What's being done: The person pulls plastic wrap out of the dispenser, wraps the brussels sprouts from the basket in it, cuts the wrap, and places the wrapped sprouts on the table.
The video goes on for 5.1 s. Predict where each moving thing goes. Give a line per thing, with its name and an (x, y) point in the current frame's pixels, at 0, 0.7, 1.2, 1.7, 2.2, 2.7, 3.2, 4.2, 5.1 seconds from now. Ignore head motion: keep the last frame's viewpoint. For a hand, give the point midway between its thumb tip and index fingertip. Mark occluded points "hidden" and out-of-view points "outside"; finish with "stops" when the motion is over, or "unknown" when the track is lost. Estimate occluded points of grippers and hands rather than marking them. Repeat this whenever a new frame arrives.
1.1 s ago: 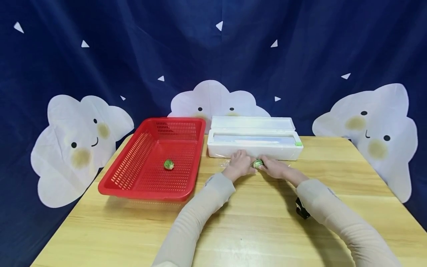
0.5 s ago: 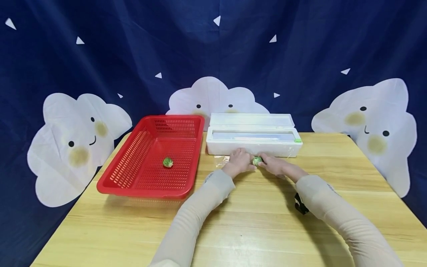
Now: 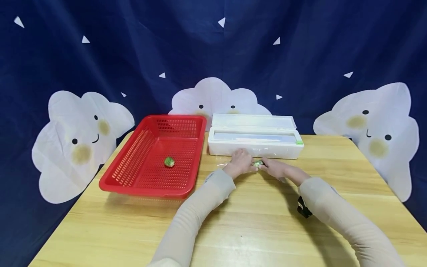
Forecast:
brussels sprout in plastic wrap: (258, 164) (258, 175) (260, 181) (259, 180) (259, 177) (260, 178) (261, 179) (261, 181) (264, 182)
left hand: (255, 168) (253, 179) (253, 183) (249, 181) (259, 179) (258, 177) (259, 178) (249, 174) (261, 183)
right hand: (258, 165) (258, 176) (258, 183) (258, 183) (259, 178) (260, 179) (263, 183) (264, 184) (271, 190)

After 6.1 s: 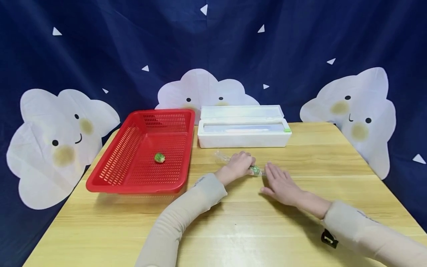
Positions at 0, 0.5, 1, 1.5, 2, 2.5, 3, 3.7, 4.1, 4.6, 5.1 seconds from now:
brussels sprout in plastic wrap: (256, 171) (255, 170) (252, 170) (257, 173) (262, 174) (262, 180) (260, 181) stops
left hand: (252, 173) (253, 172) (251, 173) (241, 178) (244, 178) (259, 182) (258, 181) (257, 179) (259, 185) (259, 181) (258, 165)
right hand: (264, 177) (259, 178) (252, 172) (259, 177) (266, 182) (264, 185) (265, 186) (259, 190) (261, 183) (260, 179) (259, 179)

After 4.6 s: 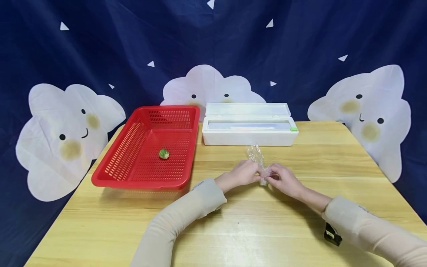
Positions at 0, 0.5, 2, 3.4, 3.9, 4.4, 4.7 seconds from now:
left hand: (264, 180) (262, 164) (263, 180) stops

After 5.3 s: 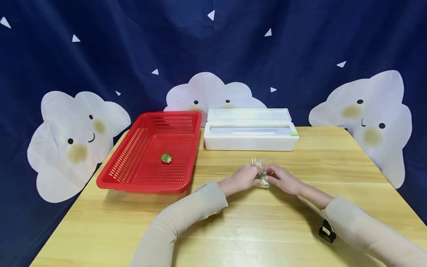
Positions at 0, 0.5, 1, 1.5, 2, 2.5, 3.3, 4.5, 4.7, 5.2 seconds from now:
right hand: (263, 178) (262, 179) (263, 177) (265, 170) (263, 167) (266, 173) (271, 181) (263, 176) (263, 178) (261, 173)

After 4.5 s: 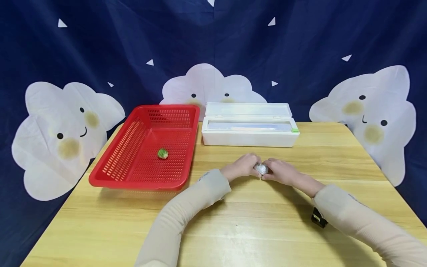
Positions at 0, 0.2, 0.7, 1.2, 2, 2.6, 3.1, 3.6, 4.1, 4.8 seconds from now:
left hand: (261, 173) (260, 173) (260, 173) (258, 173) (253, 165) (237, 158) (213, 150) (200, 151) (183, 144) (163, 139)
right hand: (262, 173) (262, 175) (260, 169) (262, 174) (260, 172) (273, 162) (286, 151) (291, 152) (286, 156) (277, 161)

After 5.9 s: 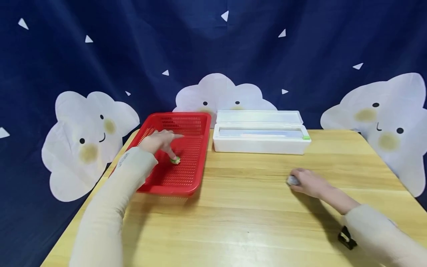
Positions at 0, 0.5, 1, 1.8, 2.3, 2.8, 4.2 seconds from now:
brussels sprout in plastic wrap: (293, 180) (349, 182) (358, 186) hidden hidden hidden hidden
left hand: (178, 147) (177, 152) (181, 141) (225, 134) (225, 133) (224, 133) (223, 122)
right hand: (291, 183) (347, 184) (345, 167) (290, 133) (291, 133) (291, 133) (296, 130)

